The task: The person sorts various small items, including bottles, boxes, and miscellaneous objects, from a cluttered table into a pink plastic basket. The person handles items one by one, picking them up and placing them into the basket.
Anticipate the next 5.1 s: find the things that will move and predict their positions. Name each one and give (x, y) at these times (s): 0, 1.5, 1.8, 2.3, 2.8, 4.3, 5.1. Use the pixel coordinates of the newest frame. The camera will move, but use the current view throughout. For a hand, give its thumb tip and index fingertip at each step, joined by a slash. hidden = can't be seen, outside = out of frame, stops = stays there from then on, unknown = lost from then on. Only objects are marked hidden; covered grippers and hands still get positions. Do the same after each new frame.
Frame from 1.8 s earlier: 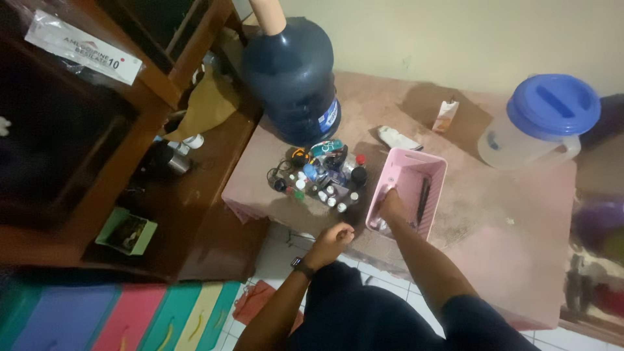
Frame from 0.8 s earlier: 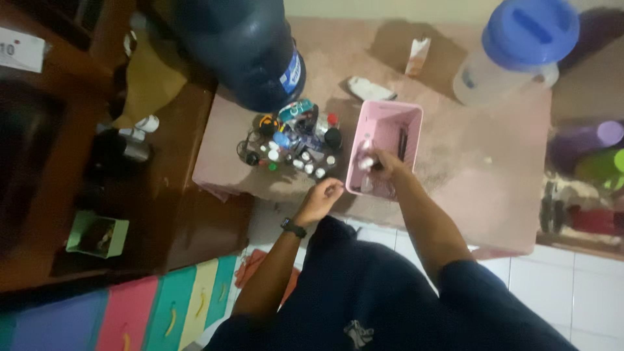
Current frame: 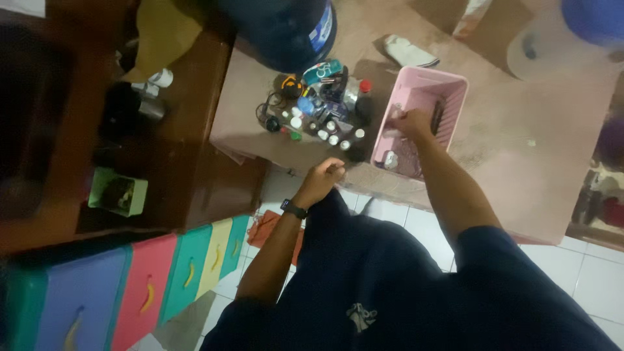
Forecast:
small clear plastic item: (394, 115) (329, 97) (318, 95) (328, 97) hidden hidden hidden
long black stick-like item: (437, 116) (437, 116) (437, 116) (437, 116) (437, 116) (437, 116) (419, 110)
left hand: (341, 172)/(341, 165) (266, 127)/(269, 123) (255, 123)/(258, 119) (265, 125)/(269, 120) (265, 125)/(269, 121) (342, 145)/(342, 138) (338, 146)/(338, 140)
right hand: (385, 124)/(396, 127) (329, 109)/(335, 97) (328, 83)/(333, 86) (335, 83)/(337, 87) (323, 95)/(324, 87) (401, 131)/(427, 122) (422, 135)/(425, 127)

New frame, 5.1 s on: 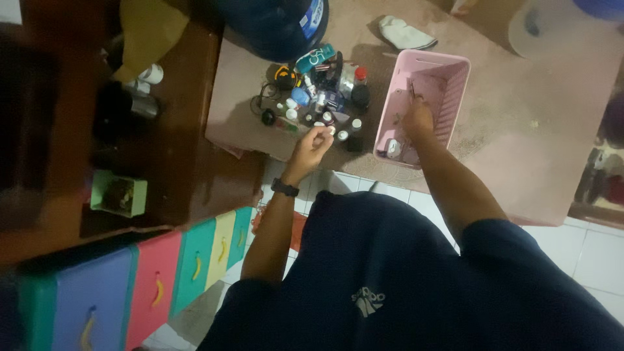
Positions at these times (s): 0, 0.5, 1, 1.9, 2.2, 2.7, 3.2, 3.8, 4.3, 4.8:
long black stick-like item: (413, 96) (416, 69) hidden hidden hidden hidden hidden hidden hidden hidden
white charger plug: (393, 148) (393, 148) (393, 148) (393, 148) (393, 148) (393, 148) (393, 148) (385, 134) (404, 120) (329, 96)
left hand: (331, 139)/(331, 132) (326, 128)/(326, 121) (317, 117)/(317, 110) (321, 126)/(319, 119) (336, 134)/(334, 125) (343, 150)/(340, 139) (332, 159)/(329, 148) (369, 172)/(363, 163) (382, 189)/(372, 181) (334, 165)/(328, 156)
right hand: (417, 121)/(420, 113) (417, 85)/(416, 88) (331, 85)/(336, 90) (343, 86)/(343, 76) (350, 74)/(354, 60) (399, 111)/(405, 98) (379, 151)/(382, 130) (385, 145)/(381, 135) (391, 116)/(395, 108) (337, 97)/(332, 81)

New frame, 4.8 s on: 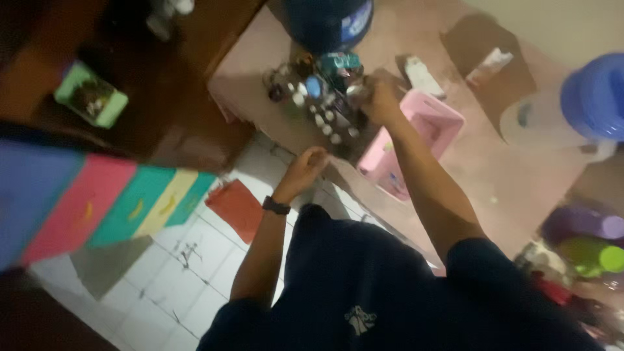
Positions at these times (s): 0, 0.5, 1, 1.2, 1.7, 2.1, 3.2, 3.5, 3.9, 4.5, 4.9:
white charger plug: (355, 93) (336, 66) (323, 47) (325, 53) (335, 55) (330, 71) stops
blue-capped bottle: (313, 88) (313, 88) (313, 88) (313, 88) (321, 88) (328, 88) (438, 135) (410, 125) (403, 111) (409, 125) (409, 125)
left hand: (324, 160)/(322, 150) (282, 122)/(282, 116) (281, 105)/(283, 100) (298, 89)/(296, 77) (323, 82)/(326, 82) (327, 89)/(330, 70) (374, 139)/(365, 101) (350, 139)/(341, 112) (312, 140)/(303, 122) (336, 110)/(337, 97) (319, 89)/(324, 80)
right hand: (355, 103)/(358, 87) (342, 81)/(341, 69) (340, 70)/(349, 56) (335, 73)/(347, 57) (340, 73)/(348, 63) (350, 77)/(358, 64) (433, 143)/(450, 129) (410, 126)/(415, 118) (401, 115)/(407, 104) (369, 115)/(373, 99) (349, 119)/(369, 117)

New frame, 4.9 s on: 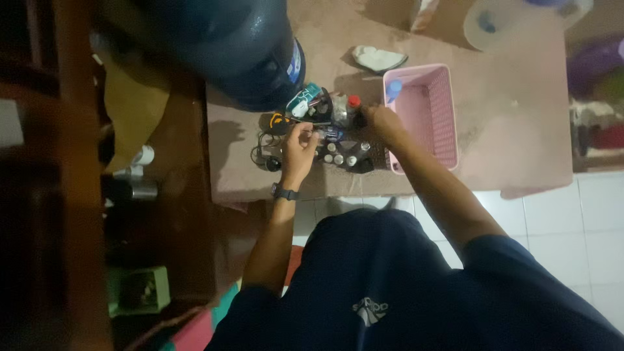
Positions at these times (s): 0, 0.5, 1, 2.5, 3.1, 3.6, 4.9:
tall black bottle: (362, 118) (426, 93) (423, 90) (416, 88) stops
red-capped bottle: (354, 101) (354, 101) (354, 101) (364, 93) (429, 88) (443, 91) (432, 83)
left hand: (317, 136)/(313, 126) (350, 131)/(347, 120) (370, 123)/(365, 111) (367, 94)/(362, 78) (404, 91)/(398, 63) (409, 105)/(404, 82) (369, 154)/(370, 146)
right hand: (353, 134)/(365, 119) (429, 97)/(448, 75) (419, 98)/(431, 76) (401, 110)/(402, 81) (430, 103)/(438, 65) (440, 104)/(449, 85) (439, 94)/(446, 66)

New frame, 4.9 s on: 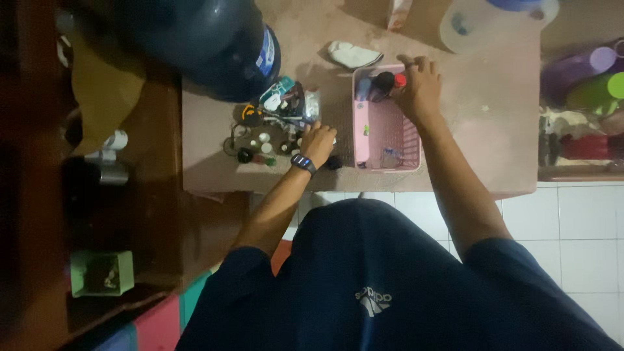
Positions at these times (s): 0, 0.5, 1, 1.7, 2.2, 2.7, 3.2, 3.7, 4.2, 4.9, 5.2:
clear perfume bottle with silver cap: (331, 142) (340, 107) (345, 107) (408, 96) (401, 90) stops
square black bottle: (333, 162) (333, 162) (333, 162) (333, 162) (333, 162) (333, 162) (333, 162) (323, 149) (330, 130) (359, 112) (385, 114)
left hand: (332, 145)/(333, 137) (337, 106)/(332, 96) (341, 95)/(347, 79) (378, 102)/(371, 89) (359, 124)/(353, 119) (327, 161)/(323, 145) (329, 154)/(328, 149) (325, 156)/(323, 140) (325, 119)/(327, 114) (357, 103)/(358, 87) (378, 118)/(388, 99)
right hand: (395, 85)/(400, 57) (345, 132)/(341, 93) (350, 128)/(354, 74) (409, 104)/(412, 87) (405, 93)/(403, 87) (403, 97)/(404, 87) (385, 121)/(394, 98) (367, 130)/(374, 115) (329, 150)/(330, 116) (353, 136)/(366, 94) (400, 141)/(398, 102)

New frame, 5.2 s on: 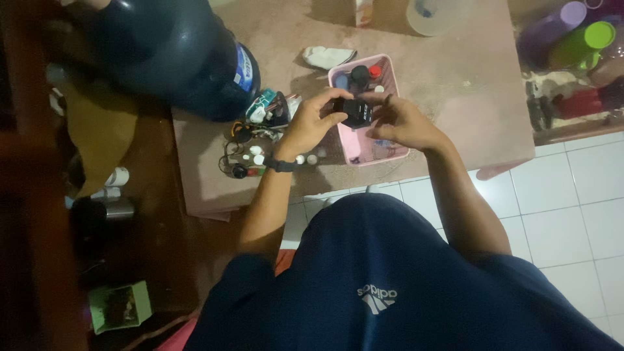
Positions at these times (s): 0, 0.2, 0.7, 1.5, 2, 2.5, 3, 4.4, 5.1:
square black bottle: (354, 112) (374, 105) (382, 94) (371, 97) (362, 94) (362, 94) (362, 94) hidden hidden
small white-capped bottle: (312, 160) (312, 160) (312, 160) (312, 160) (312, 160) (312, 160) (320, 150) hidden (353, 96)
left hand: (345, 118)/(351, 98) (371, 108)/(379, 86) (392, 96)/(389, 77) (377, 104)/(378, 95) (362, 114)/(361, 102) (270, 140)/(261, 129) (263, 150)/(257, 139) (288, 158)/(275, 151) (308, 145)/(305, 143)
right hand: (372, 135)/(364, 99) (383, 124)/(387, 97) (436, 93)/(453, 55) (426, 101)/(421, 82) (391, 111)/(391, 100) (319, 146)/(313, 133) (308, 149)/(315, 147) (345, 98)/(348, 95) (349, 101)/(350, 91)

